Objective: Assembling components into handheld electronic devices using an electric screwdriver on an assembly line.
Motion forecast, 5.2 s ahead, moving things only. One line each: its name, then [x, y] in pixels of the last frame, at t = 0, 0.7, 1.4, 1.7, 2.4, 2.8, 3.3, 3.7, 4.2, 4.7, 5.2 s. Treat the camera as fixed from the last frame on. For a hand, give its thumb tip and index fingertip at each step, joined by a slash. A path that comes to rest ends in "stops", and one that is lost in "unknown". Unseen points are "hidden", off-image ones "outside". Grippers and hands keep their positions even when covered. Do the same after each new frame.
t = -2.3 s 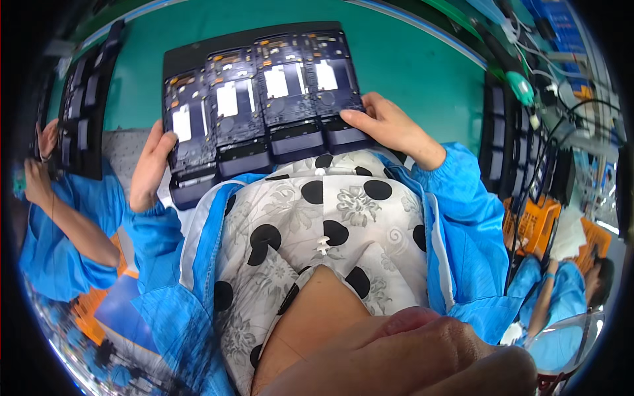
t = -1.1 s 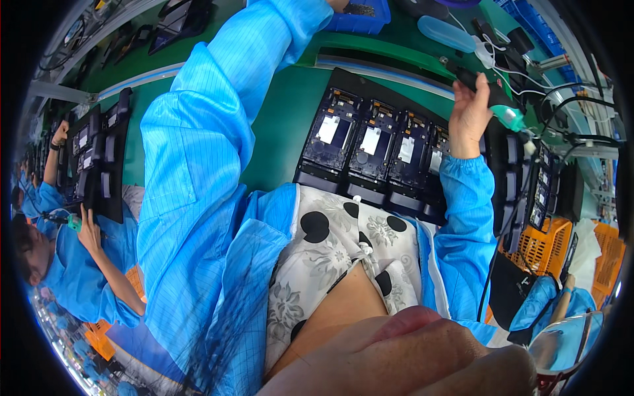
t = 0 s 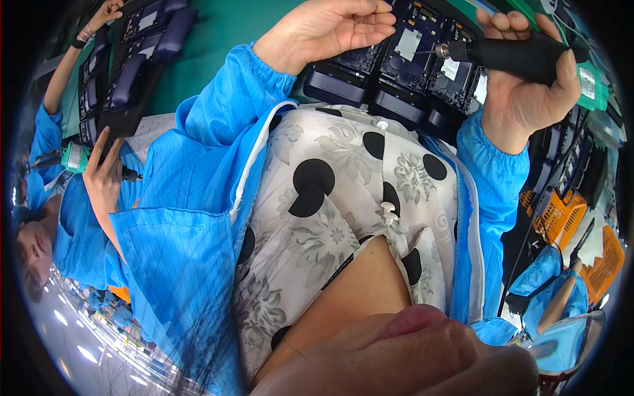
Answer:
black and teal electric screwdriver: [525, 61] [522, 53] [513, 50] [513, 50] [513, 52] [513, 52] [510, 51] [513, 52] [513, 56] [531, 72] [531, 131]
left hand: [376, 2]/[388, 11] [390, 27]/[400, 40] [395, 26]/[398, 43] [396, 27]/[398, 44] [395, 30]/[401, 43] [395, 35]/[403, 42] [393, 27]/[396, 42] [392, 38]/[397, 46] [397, 27]/[402, 48] [424, 45]/[420, 52] outside/[368, 1]
right hand: [570, 60]/[534, 7] [577, 80]/[551, 25] [573, 84]/[547, 26] [573, 92]/[548, 31] [574, 97]/[546, 31] [575, 97]/[545, 30] [574, 99]/[543, 29] [577, 105]/[546, 31] [579, 111]/[547, 34] [585, 121]/[555, 54] [558, 149]/[544, 111]

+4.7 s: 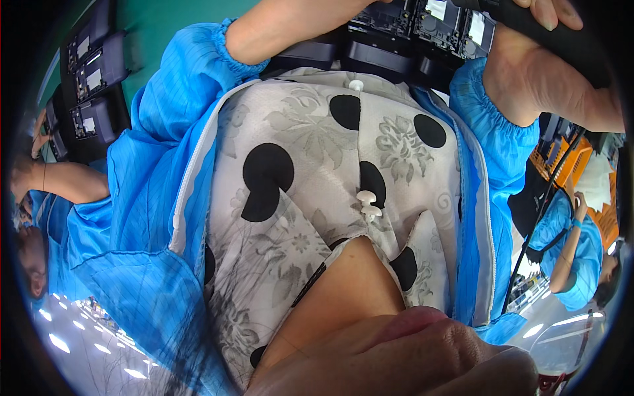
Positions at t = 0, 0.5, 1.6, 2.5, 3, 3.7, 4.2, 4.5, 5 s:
black and teal electric screwdriver: [555, 30] [549, 98] [575, 87] [570, 79] [568, 107] [554, 89] [545, 79] [582, 85] [570, 32]
left hand: outside outside outside/[434, 20] outside/[432, 17] outside outside outside outside outside

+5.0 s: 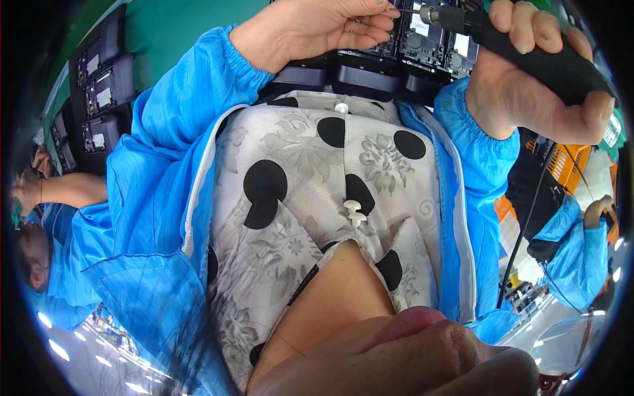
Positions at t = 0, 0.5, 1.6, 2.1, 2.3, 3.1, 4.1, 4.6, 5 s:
black and teal electric screwdriver: [540, 57] [538, 59] [532, 86] [495, 78] [495, 80] [520, 73] [525, 41] [521, 46] [499, 75]
left hand: outside/[388, 17] [378, 2]/[388, 19] outside outside outside outside outside/[367, 15] outside/[367, 20] outside
right hand: [604, 138]/[575, 54] [602, 146]/[577, 60] [587, 145]/[559, 73] [525, 86]/[502, 51] [524, 85]/[501, 52] [563, 89]/[533, 39] [595, 97]/[566, 34] [591, 90]/[560, 28] [553, 96]/[518, 37]

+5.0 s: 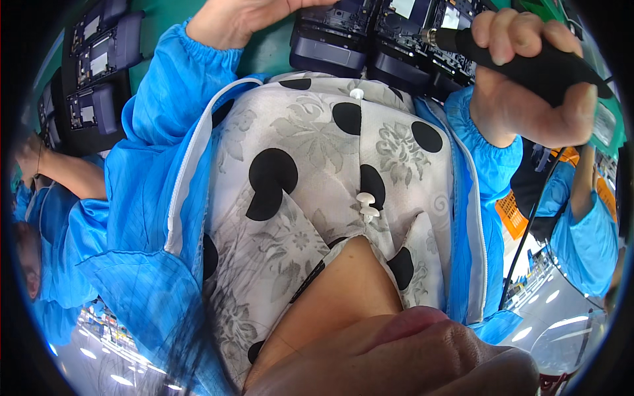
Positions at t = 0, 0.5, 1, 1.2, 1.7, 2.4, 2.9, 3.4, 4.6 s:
black and teal electric screwdriver: [530, 67] [485, 52] [477, 49] [474, 35] [553, 22] [540, 8] outside [462, 21] [526, 65]
left hand: outside outside outside outside outside outside/[350, 1] outside [351, 2]/outside outside
right hand: [584, 97]/[550, 31] [517, 59]/[486, 16] [500, 51]/[472, 16] [502, 34]/[467, 4] unknown

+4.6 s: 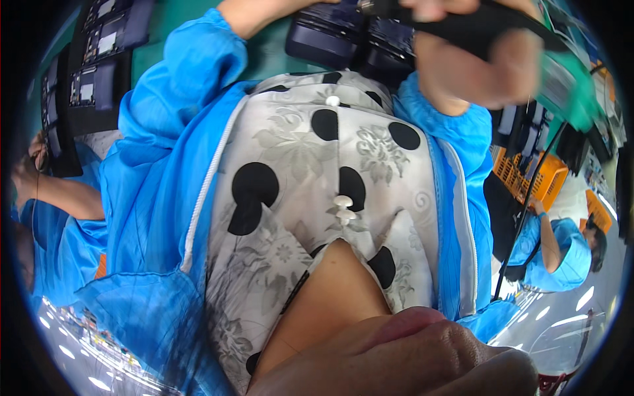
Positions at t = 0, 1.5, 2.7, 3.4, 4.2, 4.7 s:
black and teal electric screwdriver: [490, 35] hidden hidden outside outside [541, 22]
black tray with three handheld devices: [109, 45] [109, 45] [149, 30] outside outside outside
left hand: outside [93, 82]/[118, 87] [109, 100]/[119, 83] [91, 60]/[100, 34] [91, 78]/[118, 66] [107, 93]/[122, 73]

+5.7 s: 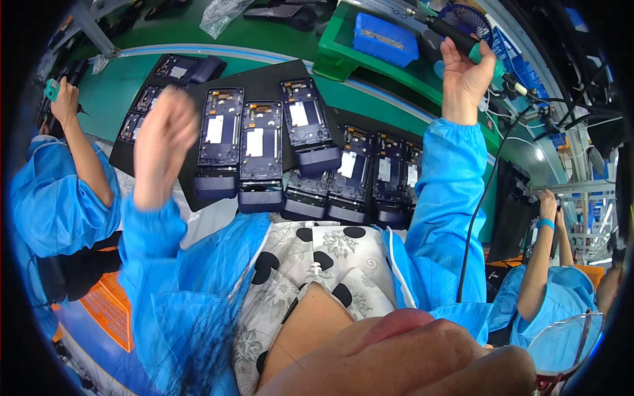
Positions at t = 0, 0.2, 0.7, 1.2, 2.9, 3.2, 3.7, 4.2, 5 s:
black tray with four handheld devices: [369, 176] [369, 176] [369, 176] [369, 176] [383, 184] [363, 182] [374, 181] [381, 185] [468, 200]
black and teal electric screwdriver: [466, 45] [474, 31] [456, 18] hidden hidden [431, 39] stops
black tray with three handheld devices: [256, 137] [256, 137] [256, 137] [256, 137] [268, 142] [267, 139] [262, 147] stops
left hand: [174, 88]/[173, 118] [367, 1]/[358, 18] [422, 54]/[423, 28] [411, 65]/[415, 41] [290, 32]/[284, 42] [366, 25]/[350, 25] [272, 47]/[254, 45] [197, 166]/[185, 166] [193, 168]/[201, 165]
right hand: [482, 41]/[470, 37] [473, 22]/[461, 17] [435, 2]/[431, 1] [440, 65]/[451, 55] [423, 178]/[428, 179] [418, 180]/[420, 181] [424, 179]/[425, 179] [425, 190]/[428, 185] [491, 220]/[496, 224]

